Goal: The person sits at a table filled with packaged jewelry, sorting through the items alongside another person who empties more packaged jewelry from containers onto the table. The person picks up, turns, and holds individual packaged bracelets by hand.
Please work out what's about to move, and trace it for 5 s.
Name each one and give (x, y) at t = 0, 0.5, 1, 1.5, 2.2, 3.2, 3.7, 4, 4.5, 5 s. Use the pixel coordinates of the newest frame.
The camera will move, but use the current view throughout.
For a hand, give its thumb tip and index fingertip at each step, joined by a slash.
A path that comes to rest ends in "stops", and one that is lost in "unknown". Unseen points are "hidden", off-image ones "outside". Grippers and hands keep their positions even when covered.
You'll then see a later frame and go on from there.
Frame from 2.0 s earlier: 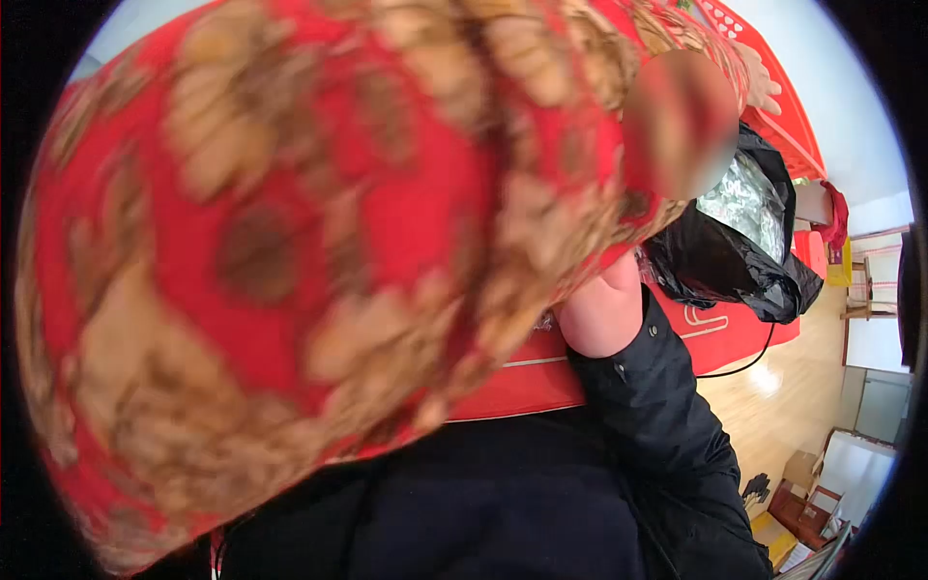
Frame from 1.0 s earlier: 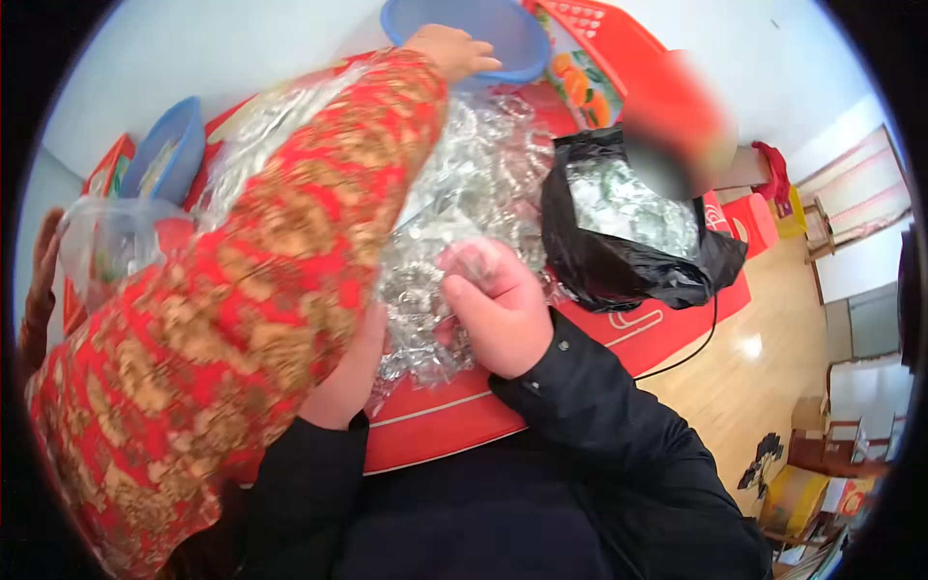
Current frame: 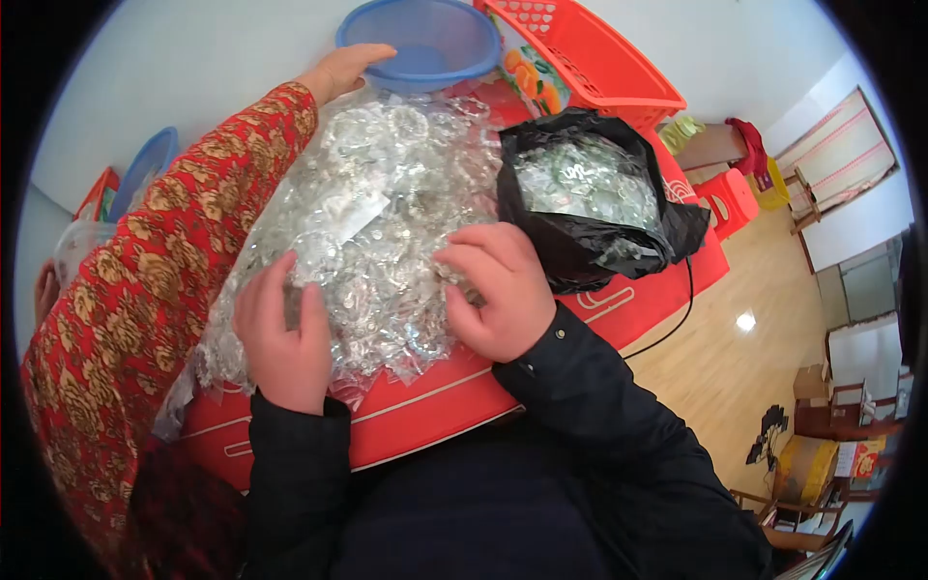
left hand: (304, 295)/(287, 260) (325, 276)/(312, 230) (341, 206)/(347, 194) (360, 243)/(358, 248) (320, 296)/(267, 252) (313, 270)/(304, 213) (353, 313)/(317, 268) (353, 312)/(314, 265) (348, 312)/(311, 265) (291, 177)/(293, 169)
right hand: (461, 289)/(450, 256) (445, 287)/(433, 236) (447, 283)/(434, 234) (443, 283)/(428, 236) (446, 283)/(426, 239) (446, 285)/(427, 237) (444, 285)/(425, 241) stops

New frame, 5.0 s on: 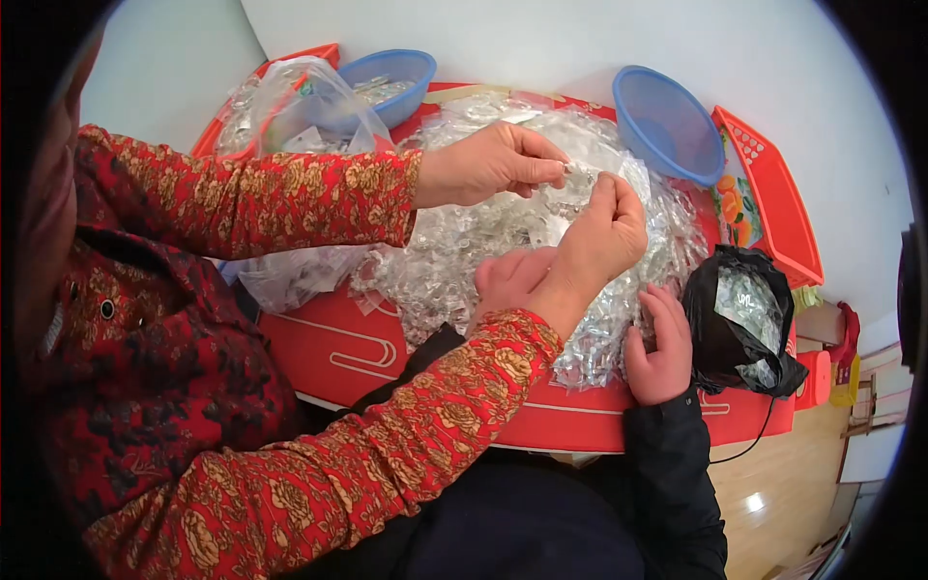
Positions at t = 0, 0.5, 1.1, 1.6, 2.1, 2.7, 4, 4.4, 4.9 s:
white bead bracelet in clear bag: hidden hidden hidden hidden hidden hidden (603, 324) (601, 332) (597, 390)
left hand: (587, 188)/(596, 184) (611, 211)/(614, 207) (589, 323)/(589, 298) (583, 320)/(587, 274) (578, 322)/(583, 272) (596, 318)/(622, 269) (573, 314)/(576, 296) (573, 323)/(578, 296) (562, 378)/(571, 383)
right hand: (641, 333)/(648, 296) (643, 331)/(649, 295) (640, 332)/(645, 300) (638, 331)/(644, 301) (638, 331)/(643, 302) (632, 335)/(643, 308) (644, 300)/(637, 295) (639, 298)/(629, 293) (626, 382)/(611, 373)

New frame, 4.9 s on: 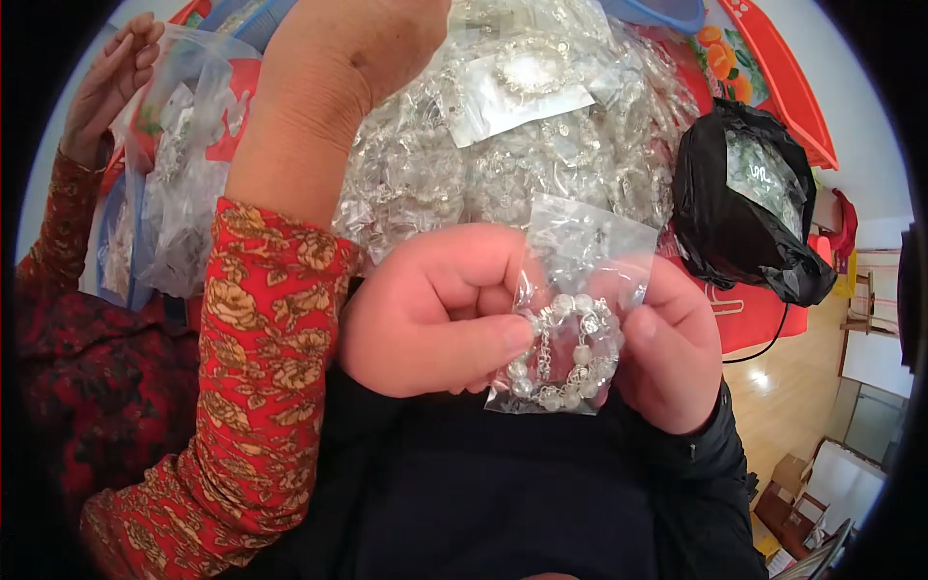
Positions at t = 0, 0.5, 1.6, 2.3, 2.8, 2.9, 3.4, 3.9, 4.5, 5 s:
white bead bracelet in clear bag: (568, 331) (564, 338) (571, 347) (548, 334) (566, 331) (569, 331) (588, 328) (590, 327) (582, 339) (586, 322)
left hand: (497, 326)/(523, 321) (485, 344)/(536, 335) (501, 373)/(558, 362) (552, 322)/(546, 275) (546, 316)/(528, 283) (537, 322)/(526, 293) (539, 307)/(552, 321) (537, 351)/(551, 345) (533, 357)/(550, 352) (536, 305)/(547, 306)
right hand: (618, 310)/(590, 295) (638, 336)/(603, 311) (659, 359)/(610, 327) (577, 305)/(568, 298) (594, 318)/(577, 296) (594, 317)/(582, 289) (645, 316)/(615, 285) (653, 331)/(608, 291) (627, 326)/(605, 296) (619, 305)/(612, 281)

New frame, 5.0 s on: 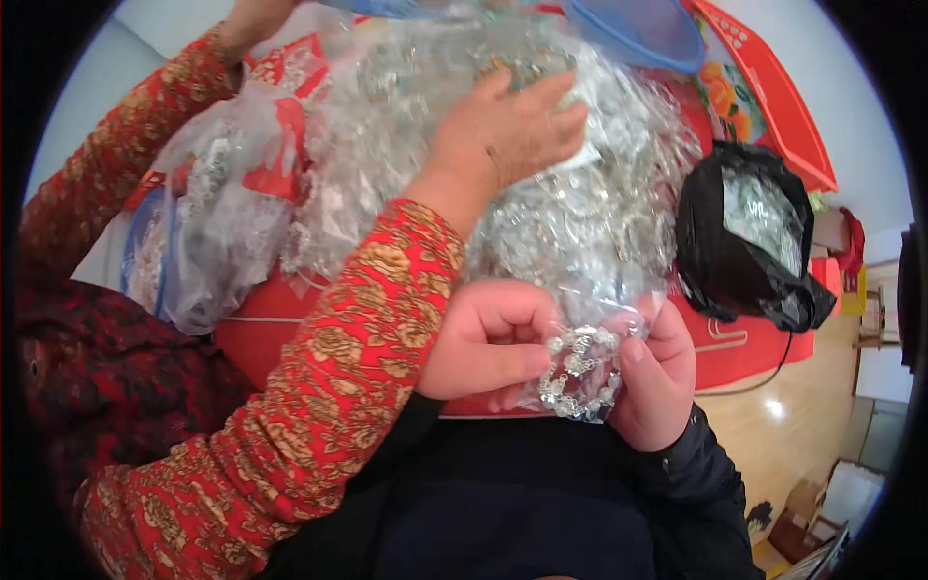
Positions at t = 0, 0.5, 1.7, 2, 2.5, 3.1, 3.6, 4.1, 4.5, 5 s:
white bead bracelet in clear bag: (587, 357) (612, 275) hidden hidden hidden hidden hidden hidden hidden hidden
left hand: (543, 343)/(554, 343) (539, 296)/(546, 298) (609, 222)/(570, 192) (563, 171)/(525, 139) (563, 295)/(551, 227) (487, 212)/(521, 177) (500, 190)/(489, 138) (587, 111)/(549, 73) (525, 193)/(491, 139) (597, 318)/(614, 279)
right hand: (617, 342)/(611, 321) (657, 253)/(652, 240) (638, 244)/(655, 195) (599, 271)/(643, 196) (570, 259)/(624, 174) (565, 195)/(627, 135) (579, 191)/(629, 134) (592, 200)/(638, 148) (606, 189)/(645, 141) (617, 188)/(642, 152)

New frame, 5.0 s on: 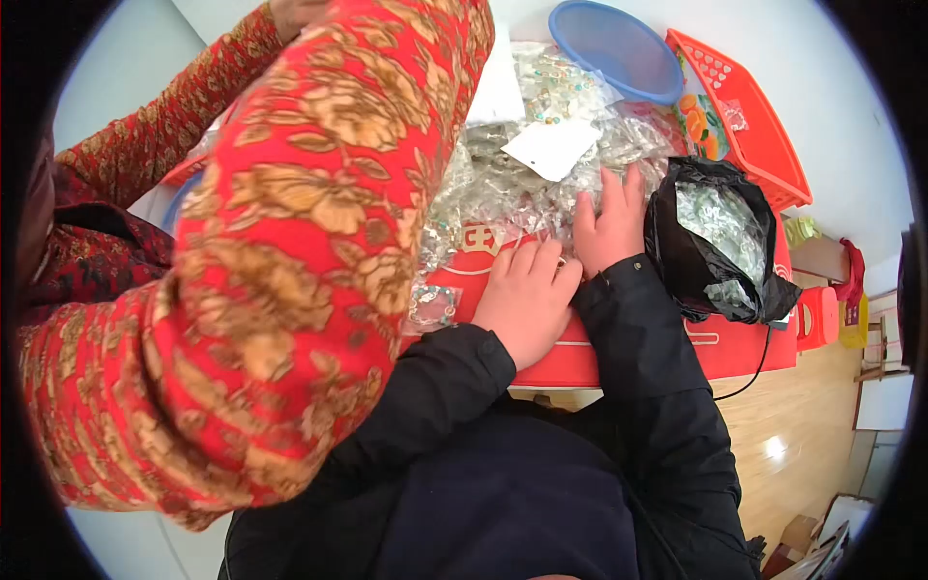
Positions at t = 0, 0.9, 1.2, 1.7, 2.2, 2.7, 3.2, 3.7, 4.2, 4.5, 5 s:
silver bangle with square charm in clear bag: hidden (527, 254) (527, 254) (527, 254) (527, 254) (527, 254) (527, 254) (603, 257) (586, 287) (593, 296) (586, 301)
left hand: (563, 300)/(575, 266) (406, 275)/(468, 237) (427, 209)/(446, 169) (453, 278)/(425, 231) (484, 321)/(485, 281) (501, 310)/(517, 276) (481, 293)/(490, 271) (520, 321)/(534, 293) (517, 359)/(533, 332) (514, 370)/(528, 346) (515, 365)/(530, 344)
right hand: (586, 198)/(607, 169) (591, 202)/(616, 176) (583, 213)/(611, 181) (563, 246)/(557, 224) (569, 248)/(562, 221) (565, 255)/(576, 228) (580, 247)/(591, 246) (643, 223)/(640, 226) (630, 264)/(603, 252) (626, 278)/(607, 267) (621, 278)/(600, 269)

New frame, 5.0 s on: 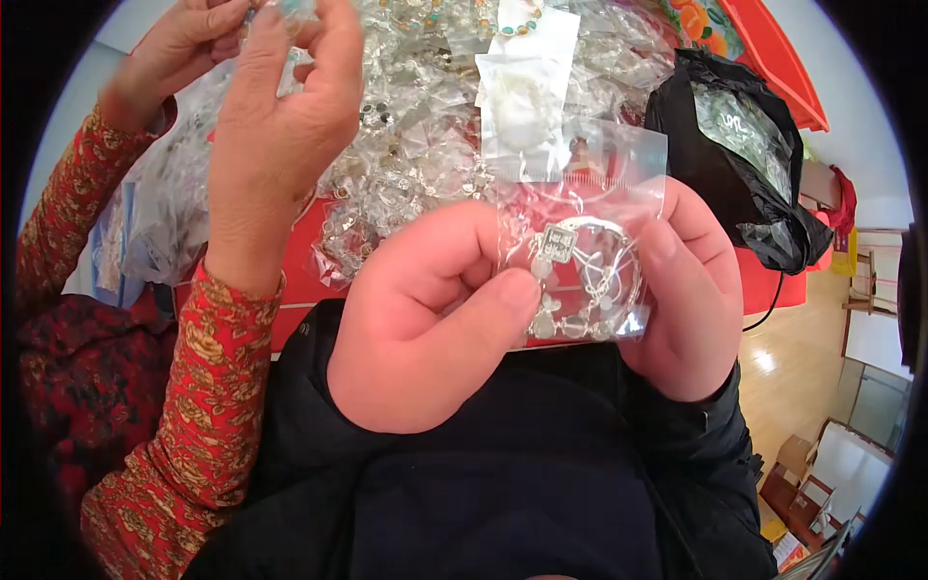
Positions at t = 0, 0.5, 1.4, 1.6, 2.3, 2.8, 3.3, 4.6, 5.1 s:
silver bangle with square charm in clear bag: (583, 255) (576, 326) (568, 289) (569, 291) (554, 300) (563, 259) (552, 277) (565, 304) (553, 313)
left hand: (481, 364)/(501, 330) (469, 371)/(485, 340) (474, 370)/(490, 348) (480, 368)/(495, 350) (492, 351)/(520, 323) (491, 341)/(513, 305) (508, 350)/(520, 303) (551, 394)/(567, 367) (523, 365)/(548, 339)
right hand: (646, 225)/(610, 209) (659, 308)/(626, 298) (663, 257)/(604, 223) (649, 297)/(593, 263) (650, 272)/(583, 256) (620, 277)/(583, 230) (626, 273)/(567, 254) (632, 260)/(600, 264) (627, 278)/(598, 260)

